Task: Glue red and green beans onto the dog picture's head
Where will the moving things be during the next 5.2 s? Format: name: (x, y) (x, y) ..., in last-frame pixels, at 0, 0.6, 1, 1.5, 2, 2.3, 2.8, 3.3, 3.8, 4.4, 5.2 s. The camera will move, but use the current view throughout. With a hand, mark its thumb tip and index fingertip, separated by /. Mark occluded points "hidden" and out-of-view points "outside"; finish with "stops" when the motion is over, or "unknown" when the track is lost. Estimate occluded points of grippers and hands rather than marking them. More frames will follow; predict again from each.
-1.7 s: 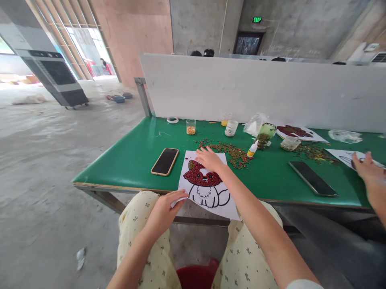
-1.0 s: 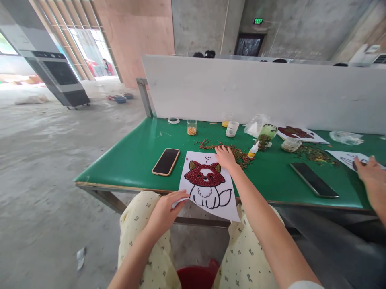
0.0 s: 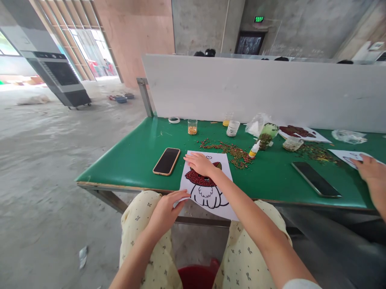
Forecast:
left hand: (185, 200)/(192, 198) (184, 200)/(192, 198) (185, 201)/(192, 198) (185, 201)/(192, 199) (185, 201)/(192, 199) (185, 201)/(192, 199) (184, 202)/(191, 199) (184, 202)/(191, 199) (185, 200)/(191, 197) (185, 198)/(188, 188) (180, 197)/(187, 187)
right hand: (188, 163)/(183, 159) (203, 155)/(200, 150) (205, 158)/(202, 153) (213, 158)/(204, 157) (214, 159)/(205, 156) (211, 160)/(203, 159) (212, 160)/(203, 158) (211, 160)/(203, 161) (212, 161)/(203, 162) (210, 160)/(203, 160) (212, 160)/(203, 157)

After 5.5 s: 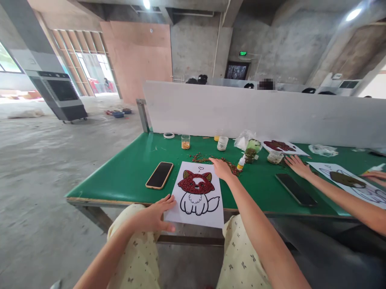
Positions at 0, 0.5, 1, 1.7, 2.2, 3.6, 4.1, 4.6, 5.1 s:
left hand: (174, 228)/(179, 204) (180, 165)/(174, 176) (186, 167)/(180, 176) (177, 163)/(173, 173) stops
right hand: (216, 165)/(210, 159) (223, 168)/(222, 163) (222, 164)/(223, 166) (226, 156)/(226, 164) (229, 156)/(228, 160) (223, 171)/(228, 172) (225, 171)/(229, 176) (229, 179)/(235, 182) (245, 211)/(243, 206)

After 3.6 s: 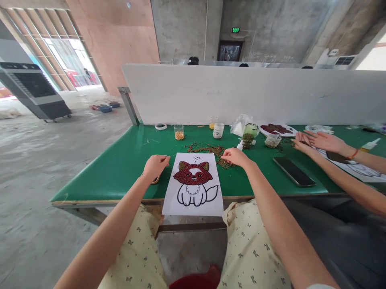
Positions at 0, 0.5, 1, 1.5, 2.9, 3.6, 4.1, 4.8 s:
left hand: (170, 157)/(167, 167) (171, 158)/(168, 167) (170, 158)/(167, 167) (170, 157)/(168, 166) (192, 160)/(194, 161) (191, 162)/(192, 165) (191, 160)/(192, 163) (190, 160)/(187, 165)
right hand: (219, 159)/(225, 160) (222, 159)/(225, 163) (226, 167)/(232, 169) (244, 197)/(241, 192) (193, 158)/(200, 157) (196, 163)/(196, 162) (197, 161)/(197, 160) (209, 151)/(206, 150)

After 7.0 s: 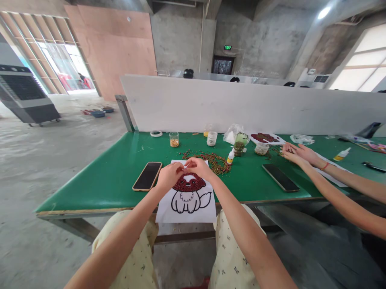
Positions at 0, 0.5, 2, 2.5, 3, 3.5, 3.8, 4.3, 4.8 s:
white glue bottle with yellow label: (230, 157) (230, 157) (230, 157) (230, 157) (231, 156) (230, 157) (230, 156) (200, 153) (188, 162)
left hand: (183, 170)/(183, 172) (183, 172)/(183, 174) (176, 167)/(178, 162) (172, 169)/(177, 163) (167, 168)/(173, 162) (169, 167)/(174, 163) (171, 168)/(176, 161) (179, 168)/(181, 154) (188, 169)/(190, 162)
right hand: (184, 172)/(186, 167) (185, 173)/(186, 170) (220, 163)/(218, 155) (222, 166)/(215, 158) (228, 153)/(230, 160) (229, 161)/(233, 157) (228, 159)/(230, 157) (200, 156)/(204, 153) (184, 164)/(186, 158)

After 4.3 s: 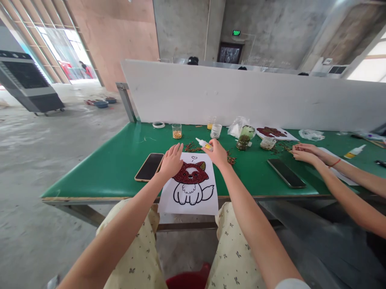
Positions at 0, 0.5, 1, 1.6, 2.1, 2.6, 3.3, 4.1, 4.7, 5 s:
white glue bottle with yellow label: (204, 144) (191, 153) (189, 153) (185, 155) (186, 156) (186, 156) (220, 144) (231, 154) (239, 161) (239, 161)
smartphone in peach case: (149, 167) (149, 167) (149, 167) (149, 167) (149, 167) (149, 167) (149, 167) (157, 161) (157, 163) (156, 157)
left hand: (182, 159)/(184, 145) (191, 160)/(193, 154) (195, 160)/(192, 156) (190, 160)/(191, 158) (191, 160)/(191, 158) (190, 160)/(191, 158) (173, 158)/(163, 144) (164, 161)/(153, 151) (164, 160)/(150, 147) (157, 154)/(150, 142)
right hand: (203, 148)/(208, 145) (187, 155)/(189, 149) (186, 167)/(185, 150) (182, 164)/(182, 155) (182, 165)/(182, 156) (183, 164)/(182, 157) (217, 146)/(219, 142) (227, 156)/(232, 149) (218, 155)/(222, 148) (201, 152)/(199, 150)

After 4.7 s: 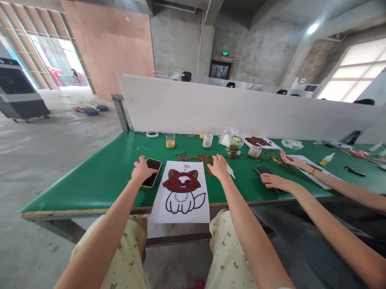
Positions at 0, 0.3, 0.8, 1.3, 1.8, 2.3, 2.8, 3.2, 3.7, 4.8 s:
smartphone in peach case: (151, 173) (150, 167) (176, 169) (176, 169) (176, 170) (176, 171) (178, 172) (175, 171) (134, 174) (131, 176)
left hand: (157, 169)/(143, 157) (151, 163)/(144, 152) (174, 161)/(178, 158) (172, 162)/(176, 157) (172, 163)/(175, 158) (173, 163)/(176, 158) (173, 165)/(176, 159) (172, 162)/(174, 160) (132, 166)/(131, 165) (172, 167)/(176, 165)
right hand: (209, 164)/(213, 157) (193, 161)/(192, 159) (192, 162)/(183, 165) (189, 164)/(182, 165) (189, 165)/(184, 165) (190, 165)/(183, 164) (190, 166)/(182, 166) (188, 165)/(177, 167) (209, 157)/(209, 156) (226, 164)/(226, 165)

